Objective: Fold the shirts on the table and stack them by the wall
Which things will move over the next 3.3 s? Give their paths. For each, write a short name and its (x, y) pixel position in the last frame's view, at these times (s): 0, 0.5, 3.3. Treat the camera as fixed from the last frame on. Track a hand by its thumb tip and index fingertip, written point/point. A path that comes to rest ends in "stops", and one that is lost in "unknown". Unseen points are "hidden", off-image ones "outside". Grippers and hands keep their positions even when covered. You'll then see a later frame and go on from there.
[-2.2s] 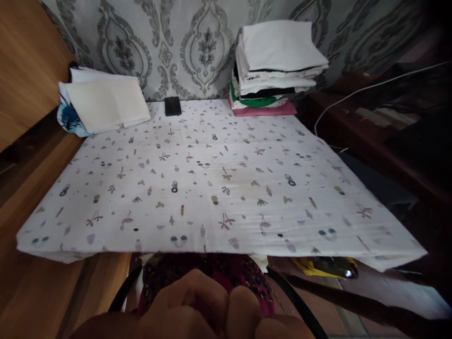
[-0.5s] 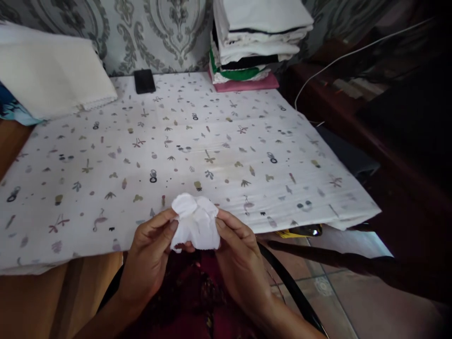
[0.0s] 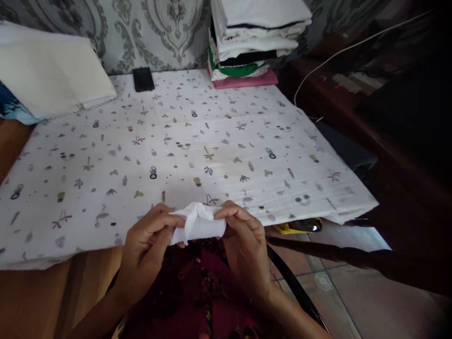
left hand: (176, 222)/(191, 228) (181, 225)/(185, 224) (176, 217)/(178, 225)
right hand: (223, 212)/(217, 221) (205, 219)/(211, 221) (203, 211)/(198, 206)

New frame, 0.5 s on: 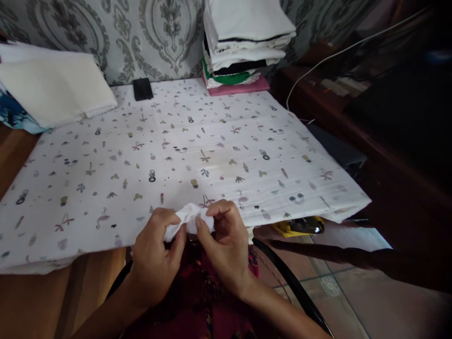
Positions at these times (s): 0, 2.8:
left hand: (178, 222)/(181, 221) (171, 211)/(173, 220)
right hand: (200, 217)/(206, 218) (196, 206)/(191, 201)

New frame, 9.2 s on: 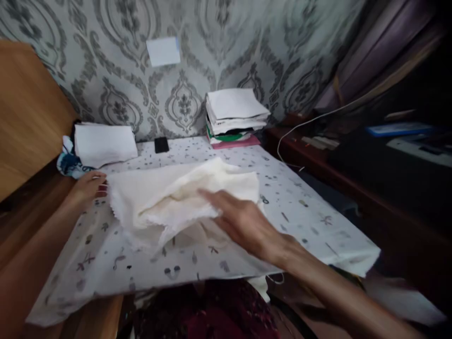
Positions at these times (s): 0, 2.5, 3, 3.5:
right hand: (217, 214)/(200, 191) (242, 203)/(240, 200) (219, 176)/(216, 174) (218, 173)/(215, 167)

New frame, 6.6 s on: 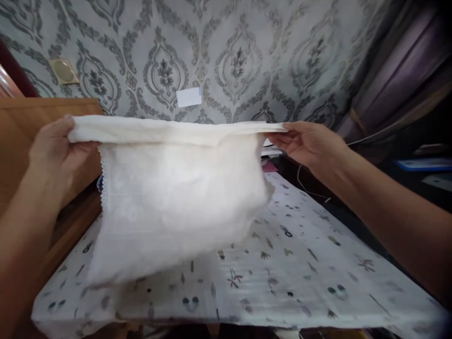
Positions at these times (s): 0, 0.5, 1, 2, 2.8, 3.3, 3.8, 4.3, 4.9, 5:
cream sleeveless shirt: (180, 193) (180, 204) (192, 232) (199, 224) (198, 223) stops
right hand: (283, 125)/(287, 122) (285, 187)/(297, 194) (268, 221)/(276, 227) (243, 187)/(246, 187) (241, 184)/(238, 183) (237, 181)/(237, 181) (246, 185)/(241, 178) (257, 187)/(253, 182) (250, 188)/(248, 190) (250, 189)/(248, 190)

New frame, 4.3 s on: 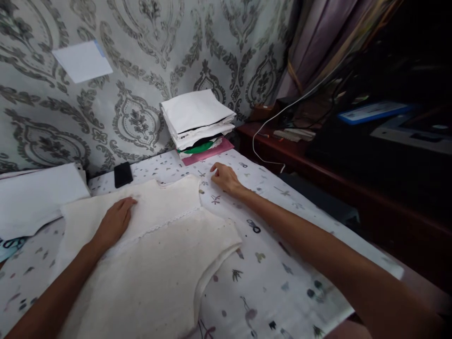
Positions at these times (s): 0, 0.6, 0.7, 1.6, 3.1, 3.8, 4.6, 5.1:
cream sleeveless shirt: (145, 250) (146, 251) (147, 251) (135, 259) (139, 264) (150, 253) (144, 256) (134, 268)
left hand: (129, 210)/(136, 204) (125, 215)/(132, 207) (121, 214)/(126, 206) (197, 193)/(200, 185) (179, 225)/(170, 205) (94, 215)/(96, 210) (102, 212)/(100, 202) (107, 244)/(109, 225)
right hand: (213, 178)/(209, 173) (206, 182)/(205, 185) (206, 182)/(204, 185) (204, 183)/(201, 175) (181, 196)/(181, 185) (150, 180)/(157, 185) (140, 195)/(137, 188) (137, 221)/(138, 210)

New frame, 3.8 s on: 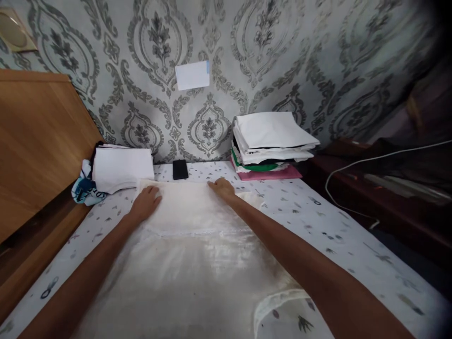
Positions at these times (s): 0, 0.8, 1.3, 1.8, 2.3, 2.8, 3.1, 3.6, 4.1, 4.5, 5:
cream sleeveless shirt: (194, 250) (189, 249) (182, 256) (186, 266) (196, 280) (188, 281) (183, 271) (187, 276) (186, 275) (190, 246) (196, 241)
left hand: (158, 195)/(159, 191) (163, 195)/(161, 186) (168, 225)/(169, 209) (157, 295)/(166, 269) outside outside/(192, 318) (154, 316)/(164, 272) outside/(111, 312) outside (114, 240)/(115, 233) (125, 233)/(125, 223)
right hand: (209, 182)/(213, 189) (198, 193)/(194, 185) (194, 215)/(193, 205) (239, 294)/(233, 287) outside outside/(245, 337) outside/(188, 313) outside outside (224, 259)/(234, 271) (230, 261)/(230, 265)

